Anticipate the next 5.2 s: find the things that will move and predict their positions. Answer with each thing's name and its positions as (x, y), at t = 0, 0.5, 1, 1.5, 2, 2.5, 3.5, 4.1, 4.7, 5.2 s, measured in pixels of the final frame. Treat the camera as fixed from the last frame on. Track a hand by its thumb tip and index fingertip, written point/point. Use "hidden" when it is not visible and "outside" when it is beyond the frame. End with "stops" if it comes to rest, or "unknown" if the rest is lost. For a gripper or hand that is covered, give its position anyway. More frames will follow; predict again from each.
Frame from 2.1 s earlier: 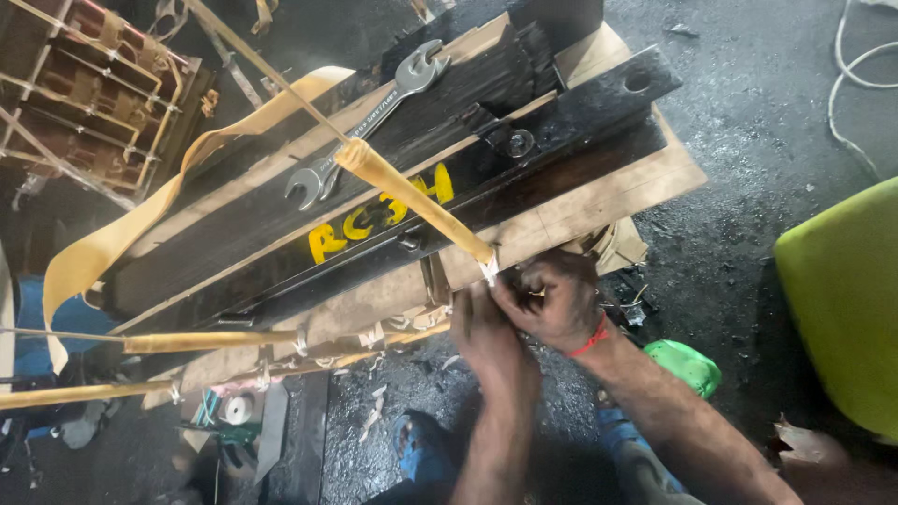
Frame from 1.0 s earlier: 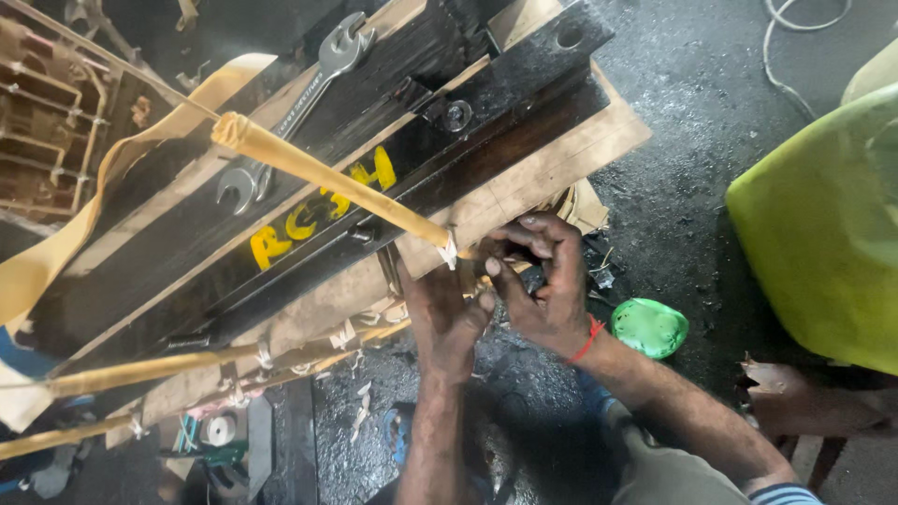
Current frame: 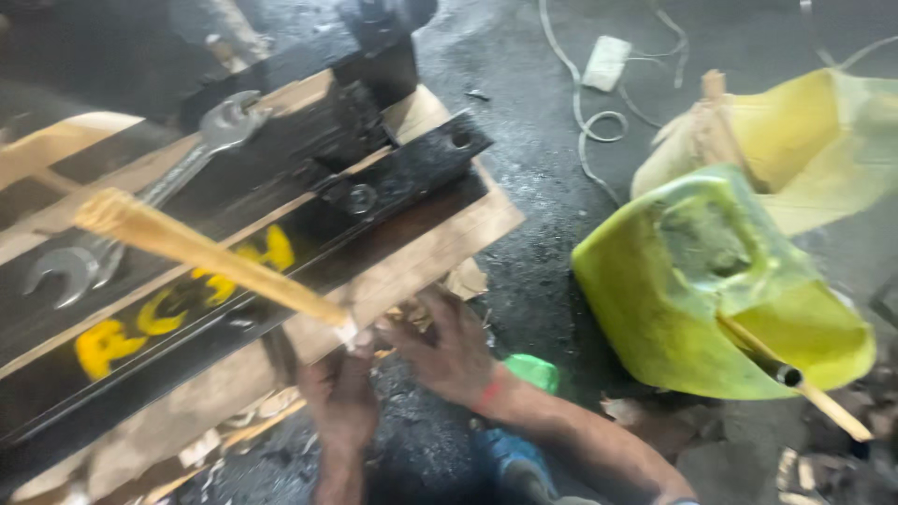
left hand: (365, 336)/(357, 315) (363, 337)/(348, 313) (363, 346)/(345, 317) (373, 370)/(326, 320) (361, 375)/(315, 321) (357, 376)/(314, 318) (369, 349)/(328, 335) (372, 336)/(374, 353) (355, 361)/(353, 344) (352, 329)/(367, 330)
right hand: (405, 330)/(383, 322) (515, 393)/(521, 356) (533, 408)/(527, 384) (428, 378)/(429, 355) (390, 327)/(377, 301) (385, 336)/(376, 301) (352, 358)/(348, 348) (370, 452)/(368, 435) (477, 381)/(476, 365) (497, 369)/(497, 348)

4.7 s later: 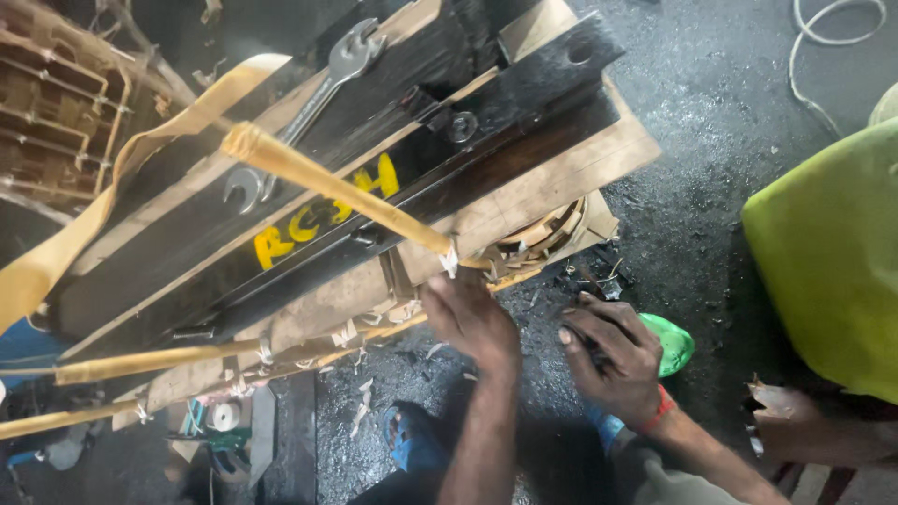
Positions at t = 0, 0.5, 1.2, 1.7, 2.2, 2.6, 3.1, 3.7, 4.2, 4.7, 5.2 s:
long tan paper strip: (112, 185) (112, 185) (112, 185) (112, 185) (98, 196) (82, 212) (49, 390) outside outside outside outside
left hand: (455, 284)/(455, 269) (456, 256)/(469, 260) (457, 249)/(470, 246) outside/(390, 490) (129, 198)/(104, 174) (98, 217)/(72, 196) outside outside outside outside outside/(386, 451)
right hand: (567, 327)/(570, 311) (589, 321)/(595, 301) (723, 379)/(728, 350) (747, 378)/(783, 342) (769, 462)/(831, 443) (724, 502)/(790, 498) outside outside outside outside/(465, 452) (526, 468)/(520, 414)

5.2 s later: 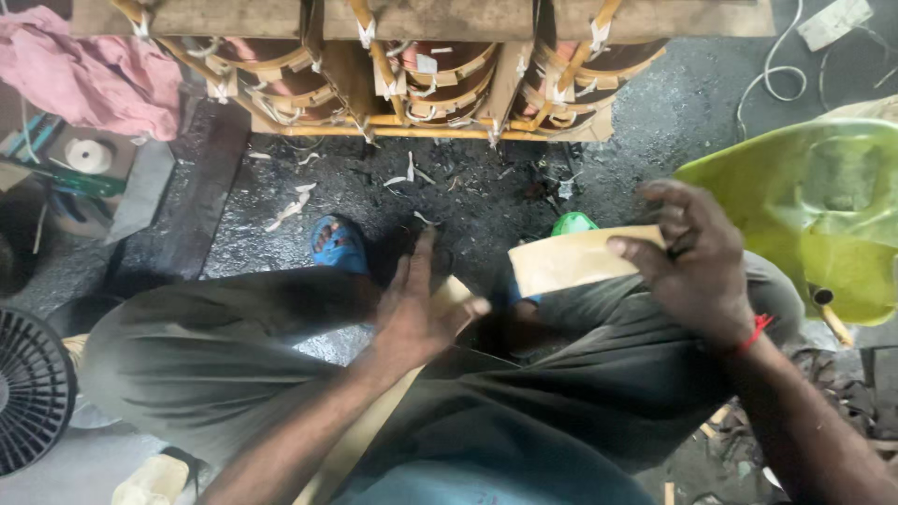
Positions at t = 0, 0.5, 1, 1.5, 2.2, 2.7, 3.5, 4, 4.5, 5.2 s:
short tan paper piece: (582, 260) (654, 292) (643, 295) (641, 287) (649, 293) (773, 174) (559, 196) (522, 203) (534, 204) (554, 199)
left hand: (480, 300)/(426, 228) (597, 260)/(600, 261) (587, 281)/(615, 277) (588, 272)/(606, 273) (627, 285)/(611, 248) (593, 189)/(592, 180) (552, 208)/(551, 187) (519, 202)/(520, 198) (544, 191)/(545, 194) (567, 179)/(577, 176)
right hand: (620, 240)/(649, 189) (699, 306)/(730, 265) (706, 322)/(725, 291) (715, 323)/(729, 273) (709, 288)/(771, 250) (738, 204)/(792, 171) (578, 201)/(599, 164) (579, 260)/(592, 226) (563, 280)/(568, 259) (573, 166)/(574, 154)

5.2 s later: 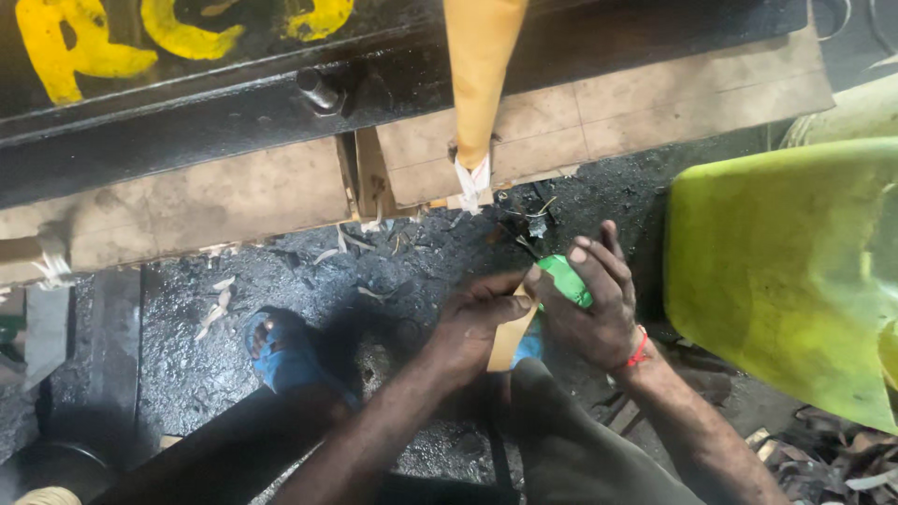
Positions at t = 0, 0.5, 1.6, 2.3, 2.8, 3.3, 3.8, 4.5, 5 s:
short tan paper piece: (512, 331) (520, 336) (521, 260) (500, 258) (507, 256) (518, 248) (507, 231) hidden hidden
left hand: (527, 303)/(544, 283) (523, 304)/(541, 284) (516, 220)/(511, 198) (506, 225)/(510, 213) (500, 223)/(503, 215) (513, 222)/(513, 233) (516, 233)/(523, 232) (522, 217)/(510, 191) (526, 218)/(520, 201)
right hand: (535, 275)/(531, 274) (552, 284)/(548, 284) (537, 216)/(549, 221) (501, 211)/(498, 207) (529, 241)/(512, 220) (526, 225)/(522, 212) (549, 222)/(542, 221) (538, 202)/(526, 202) (541, 275)/(554, 239)

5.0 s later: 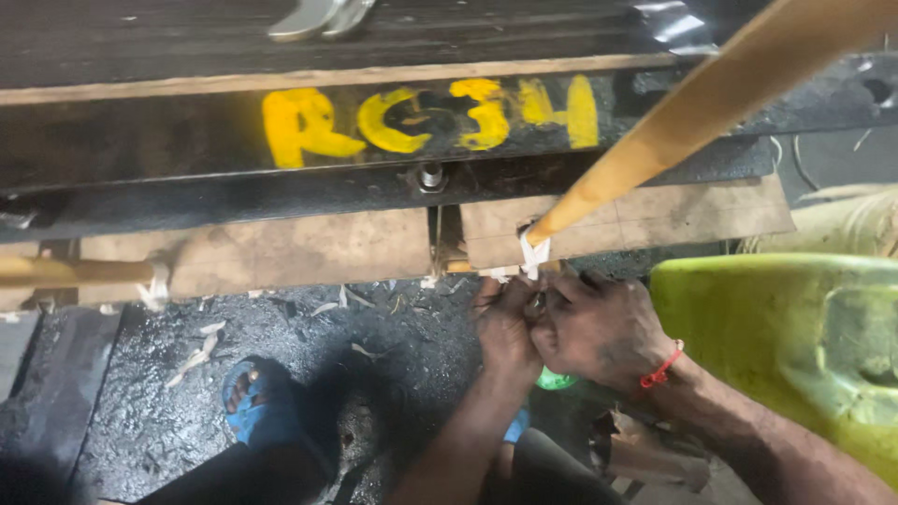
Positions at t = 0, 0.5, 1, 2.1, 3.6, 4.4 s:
left hand: (526, 277)/(521, 262) (519, 278)/(517, 261) (521, 274)/(532, 283) (530, 266)/(523, 258) (524, 274)/(518, 266) (534, 269)/(528, 259)
right hand: (541, 328)/(552, 297) (531, 313)/(539, 292) (557, 277)/(563, 262) (571, 282)/(559, 285) (539, 331)/(541, 300) (567, 313)/(573, 294)

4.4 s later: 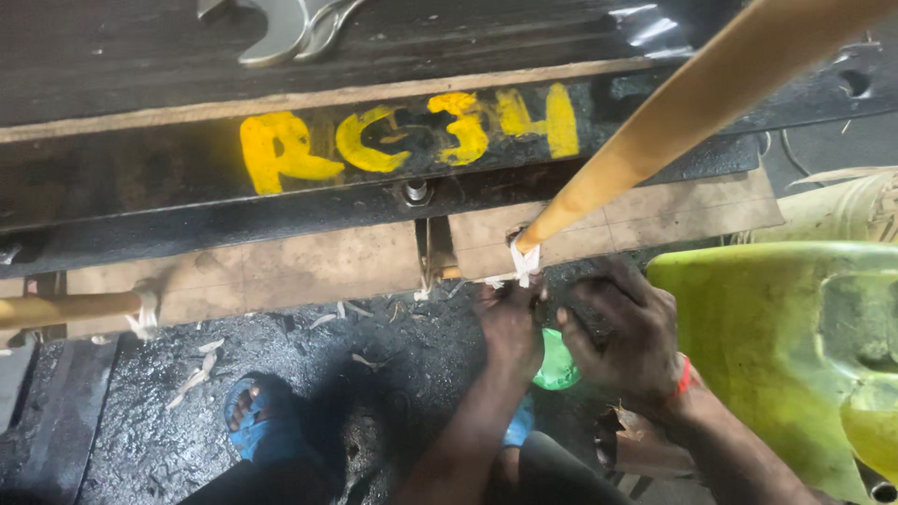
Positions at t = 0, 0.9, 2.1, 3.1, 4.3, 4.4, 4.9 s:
right hand: (564, 312)/(570, 293) (561, 272)/(569, 258) (551, 338)/(540, 295) (547, 327)/(532, 292) (541, 297)/(543, 272) (539, 295)/(541, 270) (544, 321)/(535, 300)

